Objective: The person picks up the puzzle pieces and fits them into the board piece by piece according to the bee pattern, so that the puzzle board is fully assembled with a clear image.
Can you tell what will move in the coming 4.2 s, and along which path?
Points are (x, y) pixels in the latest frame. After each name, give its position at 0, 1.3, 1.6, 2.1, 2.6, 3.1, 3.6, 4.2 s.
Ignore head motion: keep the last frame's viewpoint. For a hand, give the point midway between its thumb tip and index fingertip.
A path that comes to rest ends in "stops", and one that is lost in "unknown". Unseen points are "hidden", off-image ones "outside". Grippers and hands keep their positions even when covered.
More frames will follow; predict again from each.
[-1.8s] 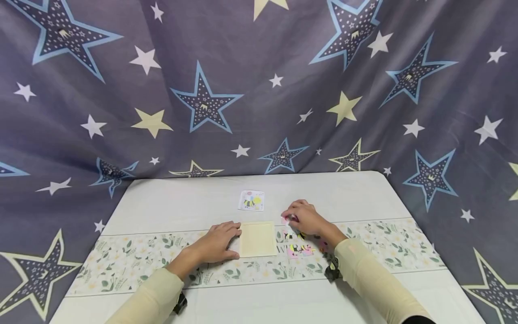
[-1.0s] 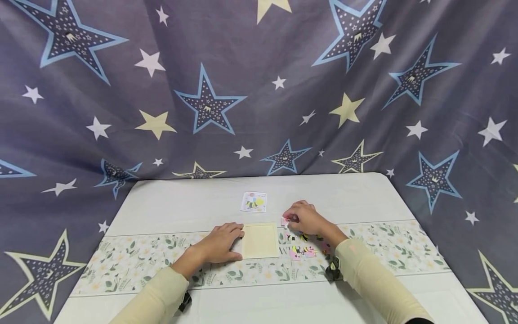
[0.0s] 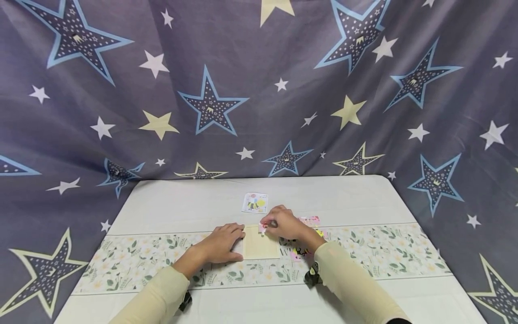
pink and white corner puzzle piece: (262, 229) (250, 232) stops
pink flower edge puzzle piece: (303, 221) (303, 221) (303, 221) (303, 220) (302, 220) (301, 220) (301, 220) (287, 221)
right hand: (258, 227) (245, 230) (250, 225) (270, 219) (288, 217) (296, 218) (296, 219) (281, 220)

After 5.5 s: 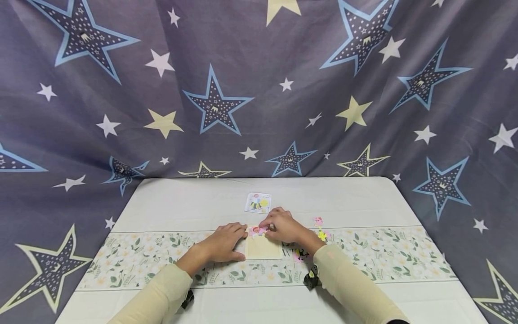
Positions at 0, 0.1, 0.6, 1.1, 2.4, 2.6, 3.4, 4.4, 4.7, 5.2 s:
pink corner puzzle piece with antennae: (318, 221) (318, 221) (318, 221) (318, 221) (318, 221) (318, 222) (312, 222) (280, 231) (273, 231) (272, 231)
right hand: (257, 230) (257, 230) (257, 230) (265, 224) (311, 219) (311, 220) (306, 220) (273, 228) (268, 230) (266, 230)

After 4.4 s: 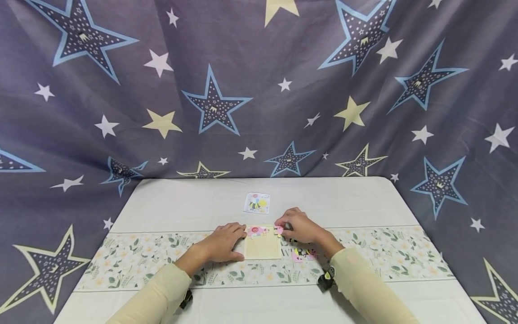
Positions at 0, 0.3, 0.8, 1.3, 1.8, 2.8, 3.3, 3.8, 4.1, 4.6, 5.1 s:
puzzle piece with black bee tail: hidden hidden hidden hidden hidden (294, 238) (287, 239) (269, 240) (259, 241) (252, 242) (252, 242)
right hand: (272, 228) (266, 229) (265, 230) (265, 229) (276, 229) (285, 238) (281, 237) (264, 238) (254, 240) (246, 241) (246, 241)

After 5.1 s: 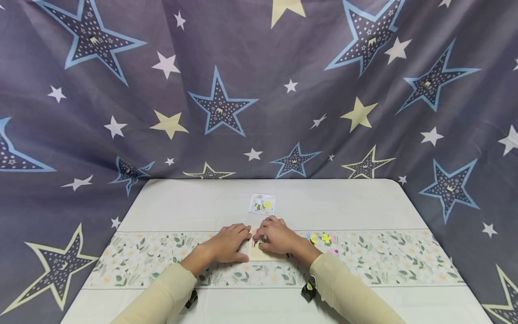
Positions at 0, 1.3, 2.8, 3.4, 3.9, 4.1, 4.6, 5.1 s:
blue and yellow striped puzzle piece: (313, 238) hidden (311, 239) (307, 239) (292, 239) (286, 240) (271, 243) (267, 242)
right hand: (251, 242) (279, 231) (304, 237) (299, 236) (285, 237) (279, 237) (265, 241) (261, 240)

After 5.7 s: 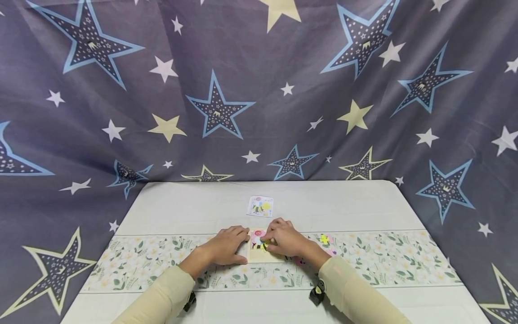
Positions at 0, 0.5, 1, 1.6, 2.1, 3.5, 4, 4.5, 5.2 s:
yellow bee face puzzle piece: (325, 239) (325, 239) hidden hidden (324, 240) (312, 237) (300, 238) (288, 239) (275, 244)
right hand: (259, 243) (267, 238) (283, 234) (306, 233) (316, 234) (308, 235) (295, 236) (283, 237) (271, 243)

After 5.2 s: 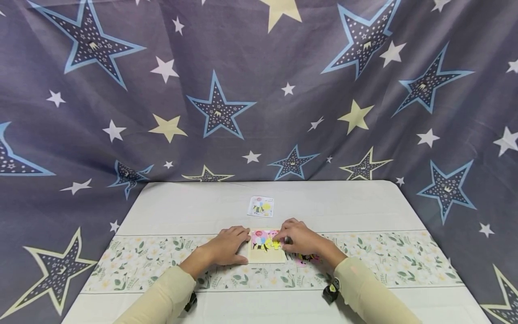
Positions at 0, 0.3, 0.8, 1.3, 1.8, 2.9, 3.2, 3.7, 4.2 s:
pink puzzle piece with dark spots: (302, 260) (302, 260) (302, 260) (302, 260) (302, 260) (302, 261) (300, 261) (289, 257) (271, 256)
right hand: (271, 243) (271, 243) (269, 242) (270, 243) (280, 242) (293, 262) (292, 260) (282, 255) (264, 255)

